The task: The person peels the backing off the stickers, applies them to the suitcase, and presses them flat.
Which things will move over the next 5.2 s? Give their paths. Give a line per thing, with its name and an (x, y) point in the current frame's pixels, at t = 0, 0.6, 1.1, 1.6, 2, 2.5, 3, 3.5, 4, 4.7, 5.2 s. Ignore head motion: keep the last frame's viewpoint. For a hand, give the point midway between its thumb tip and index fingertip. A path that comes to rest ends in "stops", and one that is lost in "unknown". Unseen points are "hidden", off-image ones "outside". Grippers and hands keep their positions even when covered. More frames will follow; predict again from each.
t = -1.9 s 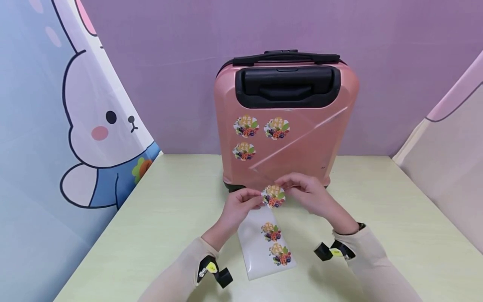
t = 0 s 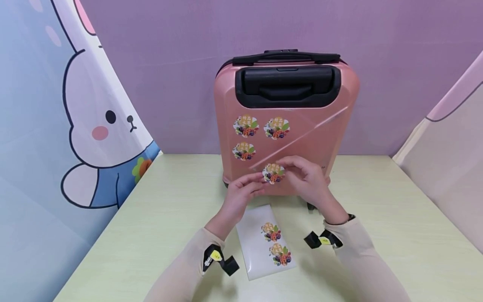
round fruit sticker: (273, 174) (273, 168) (273, 162) (273, 160) stops
left hand: (261, 180) (262, 172) (262, 167) (261, 165) (261, 165) (261, 166) (260, 167) (260, 167) (260, 167) (256, 169) (254, 171)
right hand: (281, 168) (281, 163) (281, 160) (280, 157) (279, 158) (278, 159) (279, 161) (282, 162) (275, 163) (275, 161) (280, 157)

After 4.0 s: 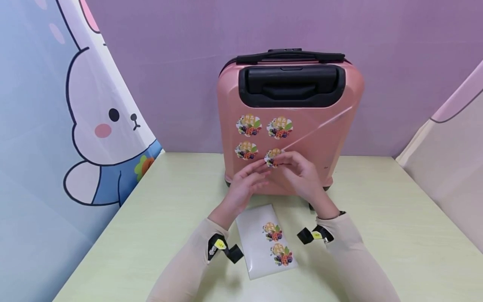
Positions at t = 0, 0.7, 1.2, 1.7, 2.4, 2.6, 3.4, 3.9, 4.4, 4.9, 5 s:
left hand: (262, 167) (258, 168) (256, 170) (256, 172) (254, 174) (252, 176) (243, 199) (232, 215) (232, 217) (235, 216) (234, 214)
right hand: (278, 163) (278, 161) (282, 157) (275, 156) (275, 168) (278, 170) (284, 185) (286, 197) (282, 214) stops

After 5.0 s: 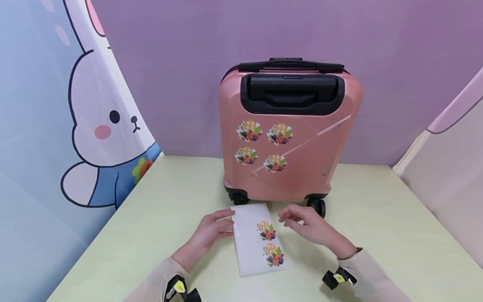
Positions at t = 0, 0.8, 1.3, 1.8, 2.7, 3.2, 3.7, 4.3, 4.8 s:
round fruit sticker: (266, 230) (260, 222) (260, 223) (267, 216) (265, 215) (267, 216) (267, 217) (268, 219) (272, 221)
white sticker backing sheet: (257, 239) (251, 232) (249, 230) (252, 220) (249, 217) (252, 219) (251, 220) (252, 219) (254, 223)
left hand: (232, 219) (232, 220) (230, 220) (237, 213) (237, 211) (239, 210) (241, 212) (240, 213) (240, 216)
right hand: (280, 221) (278, 220) (268, 221) (261, 217) (263, 212) (266, 212) (269, 213) (271, 214) (273, 213)

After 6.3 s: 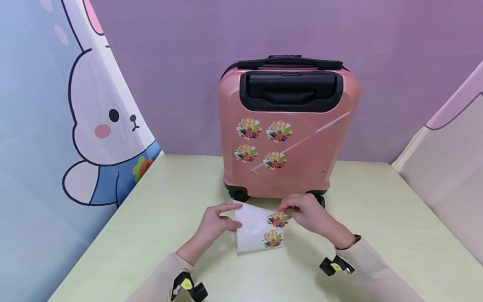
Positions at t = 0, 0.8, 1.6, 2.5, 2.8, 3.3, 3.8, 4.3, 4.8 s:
round fruit sticker: (278, 219) (281, 213) (284, 205) (284, 202) (282, 200) (277, 198) (269, 197) (265, 198) (260, 194)
white sticker backing sheet: (259, 227) (262, 235) (264, 239) (262, 234) (259, 228) (257, 224) stops
left hand: (240, 216) (242, 220) (241, 224) (234, 215) (237, 216) (243, 204) (253, 199) (253, 200) (249, 195)
right hand: (280, 213) (283, 208) (287, 200) (287, 195) (286, 194) (280, 191) (273, 189) (268, 190) (263, 185)

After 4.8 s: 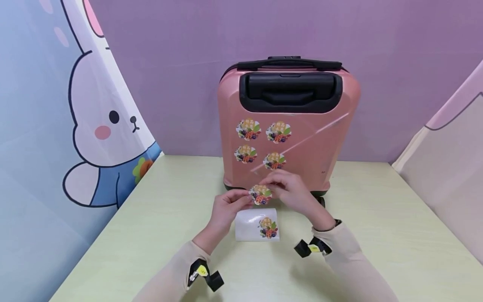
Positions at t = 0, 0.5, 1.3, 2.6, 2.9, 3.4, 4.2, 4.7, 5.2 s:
round fruit sticker: (260, 195) (254, 191) (247, 186) (243, 178) stops
left hand: (249, 196) (244, 195) (238, 192) (236, 188) (235, 190) stops
right hand: (263, 186) (258, 183) (254, 178) (250, 180) (249, 181) (248, 182) (252, 180) (253, 181) (247, 189)

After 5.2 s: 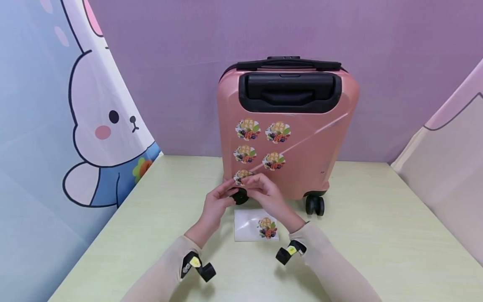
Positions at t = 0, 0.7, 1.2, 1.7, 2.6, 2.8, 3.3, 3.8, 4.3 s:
left hand: (232, 190) (230, 190) (226, 189) (227, 190) (225, 190) (225, 189) (221, 187) stops
right hand: (246, 189) (246, 187) (246, 187) (246, 187) (245, 186) (245, 186) (242, 183) (236, 182) (235, 190)

